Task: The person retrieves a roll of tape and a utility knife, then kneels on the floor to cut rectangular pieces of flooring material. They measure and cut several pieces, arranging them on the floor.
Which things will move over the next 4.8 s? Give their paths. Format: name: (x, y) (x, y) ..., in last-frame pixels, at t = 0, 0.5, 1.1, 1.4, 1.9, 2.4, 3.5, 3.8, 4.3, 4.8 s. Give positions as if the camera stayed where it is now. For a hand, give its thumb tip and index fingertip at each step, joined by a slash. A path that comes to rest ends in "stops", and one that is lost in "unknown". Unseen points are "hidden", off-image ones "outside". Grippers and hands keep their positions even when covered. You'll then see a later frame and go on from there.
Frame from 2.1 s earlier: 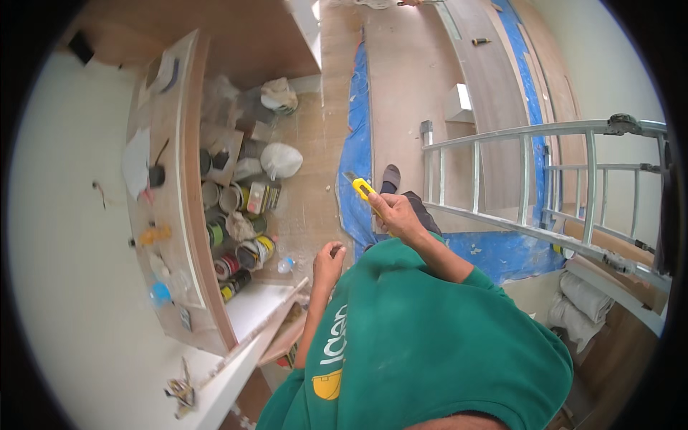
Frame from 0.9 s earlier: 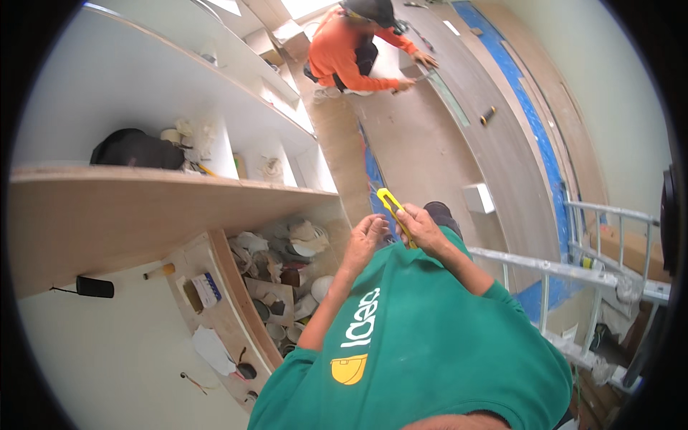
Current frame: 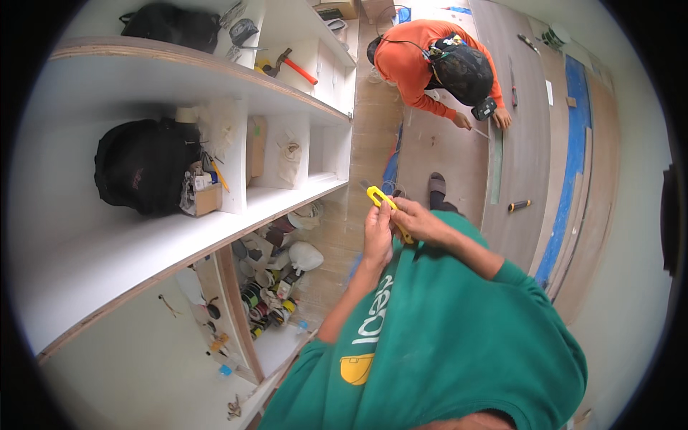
yellow utility knife: (386, 206) (345, 207) (336, 200) (379, 268) (412, 259) (397, 283) (332, 249) (281, 242) (287, 207) (292, 203)
roll of masking tape: (187, 114) (187, 114) (187, 114) (187, 114) (187, 114) (184, 115) (184, 141) (264, 177) (293, 170) (292, 175)
left hand: (382, 204)/(393, 200) (348, 210)/(354, 203) (338, 202)/(345, 205) (391, 266)/(387, 273) (416, 256)/(423, 258) (405, 277)/(411, 279) (344, 239)/(348, 240) (291, 225)/(293, 229) (305, 189)/(299, 193) (312, 184)/(305, 190)
right hand: (390, 210)/(387, 216) (358, 210)/(357, 216) (368, 126)/(367, 128) (357, 119)/(357, 122) (207, 124)/(207, 122) (188, 117)/(187, 111) (193, 133)/(199, 135) (268, 152)/(272, 164) (290, 148)/(300, 161) (292, 153)/(303, 170)

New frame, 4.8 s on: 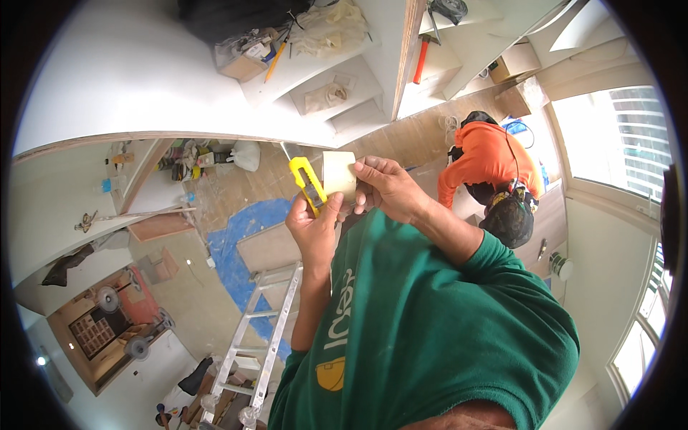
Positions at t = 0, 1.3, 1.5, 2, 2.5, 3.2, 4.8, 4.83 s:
yellow utility knife: (310, 185) (325, 195) (317, 205) (288, 242) (263, 252) (288, 240) (298, 237) (298, 236)
roll of masking tape: (339, 176) (348, 196) (339, 212) (311, 253) (294, 272) (286, 267) (296, 270) (296, 269)
left hand: (339, 194)/(329, 187) (351, 210)/(342, 212) (342, 220)/(334, 222) (310, 257)/(305, 254) (280, 262)/(281, 255) (290, 261)/(280, 242) (293, 260)/(291, 246) (294, 260)/(292, 246)
right hand: (358, 161)/(347, 176) (366, 203)/(362, 192) (355, 212)/(350, 205) (328, 225)/(331, 226) (314, 251)/(314, 256) (291, 269)/(293, 256) (299, 268)/(308, 261) (299, 268)/(307, 261)

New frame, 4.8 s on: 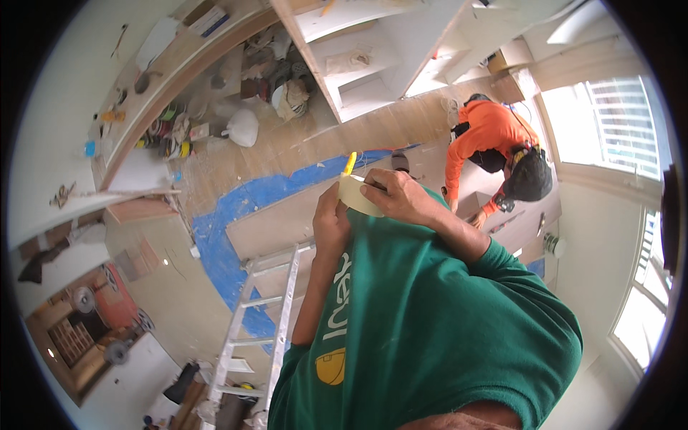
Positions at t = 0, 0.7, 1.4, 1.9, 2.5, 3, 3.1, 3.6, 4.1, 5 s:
yellow utility knife: (348, 169) (360, 168) (383, 157) (383, 161) (385, 174) (378, 174) (379, 174) (368, 176) (363, 192) (371, 159)
roll of masking tape: (362, 195) (380, 187) (400, 179) (404, 179) (407, 193) (400, 191) (399, 192) (388, 191) (384, 200) (402, 160)
left hand: (341, 199)/(340, 182) (353, 194)/(357, 182) (375, 176)/(371, 155) (384, 176)/(385, 164) (381, 188)/(373, 167) (377, 190)/(369, 172) (375, 192)/(366, 172) (365, 191)/(365, 174) (349, 198)/(363, 189) (372, 170)/(385, 169)
right hand: (365, 193)/(370, 189) (371, 185)/(380, 180) (406, 185)/(400, 167) (402, 184)/(402, 170) (403, 191)/(403, 182) (395, 187)/(393, 183) (395, 187)/(392, 185) (384, 186)/(382, 180) (376, 195)/(378, 193) (399, 164)/(394, 157)

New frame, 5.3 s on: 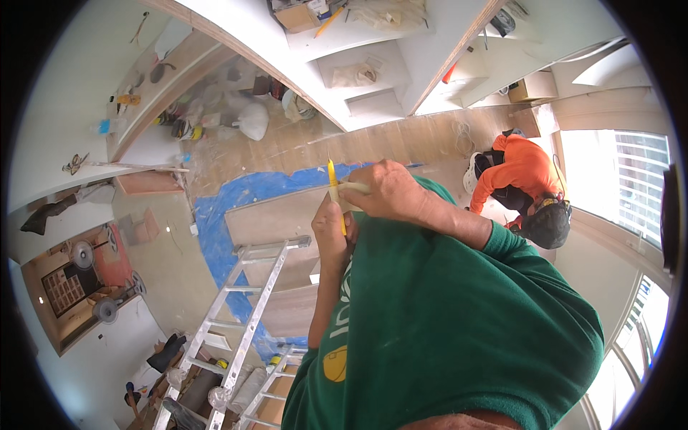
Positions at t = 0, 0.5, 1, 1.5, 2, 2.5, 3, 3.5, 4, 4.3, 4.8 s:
yellow utility knife: (334, 190) (331, 168) (334, 162) (332, 165) (331, 166) (280, 178) (298, 209) (244, 220) (179, 238) (167, 222) (143, 226)
roll of masking tape: (358, 192) (358, 164) (359, 164) (357, 163) (357, 173) (375, 172) (362, 73) hidden hidden hidden hidden
left hand: (329, 199)/(346, 199) (338, 181)/(338, 172) (335, 176)/(348, 172) (339, 169)/(340, 172) (339, 169)/(332, 175) (278, 174)/(292, 177) (306, 199)/(310, 202) (251, 217)/(259, 211) (179, 241)/(182, 228) (162, 227)/(167, 217) (138, 230)/(142, 221)
right hand: (354, 198)/(353, 188) (351, 177)/(356, 172) (351, 171)/(355, 164) (350, 169)/(352, 166) (343, 168)/(351, 170) (370, 150)/(369, 157) (369, 102)/(368, 82) (260, 223)/(251, 215) (187, 240)/(182, 233) (171, 227)/(175, 226) (143, 229)/(148, 233)

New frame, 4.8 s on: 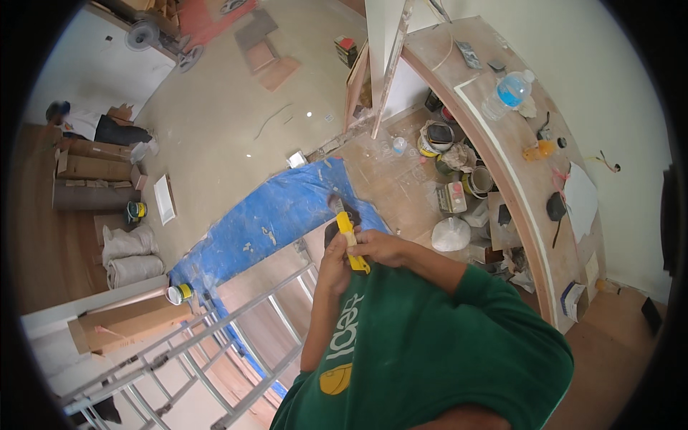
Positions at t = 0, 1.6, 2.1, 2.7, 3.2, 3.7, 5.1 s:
yellow utility knife: (350, 239) (315, 53) (305, 21) outside outside (264, 26) (263, 48)
left hand: (340, 233)/(354, 225) (250, 61)/(250, 65) (260, 24)/(262, 28) outside/(282, 5) outside (271, 32)/(273, 35) (252, 76)/(249, 82)
right hand: (348, 249)/(340, 251) (307, 55)/(318, 59) (303, 22)/(309, 25) outside outside (264, 26)/(266, 26) (263, 50)/(264, 49)

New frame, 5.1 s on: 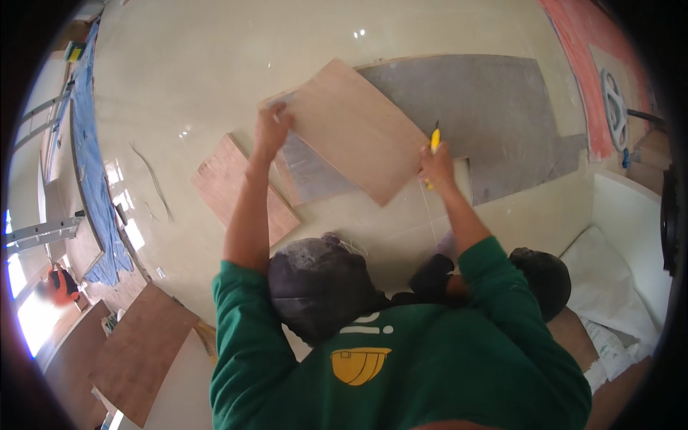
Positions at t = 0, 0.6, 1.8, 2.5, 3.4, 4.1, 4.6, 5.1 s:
yellow utility knife: (434, 148) (405, 187) (449, 132) (432, 126) (435, 136) (440, 138) stops
rectangular plywood panel: (353, 129) (338, 132) (361, 135) (350, 124) stops
left hand: (290, 114)/(280, 102) (308, 161)/(297, 153) (316, 200)/(294, 174) (313, 185)/(297, 170) stops
right hand: (421, 147)/(431, 150) (387, 184)/(395, 181) (437, 137)/(445, 133) (421, 135)/(429, 125) (421, 138)/(427, 129) (425, 139)/(430, 131) (428, 141)/(432, 132) (429, 143)/(433, 133)

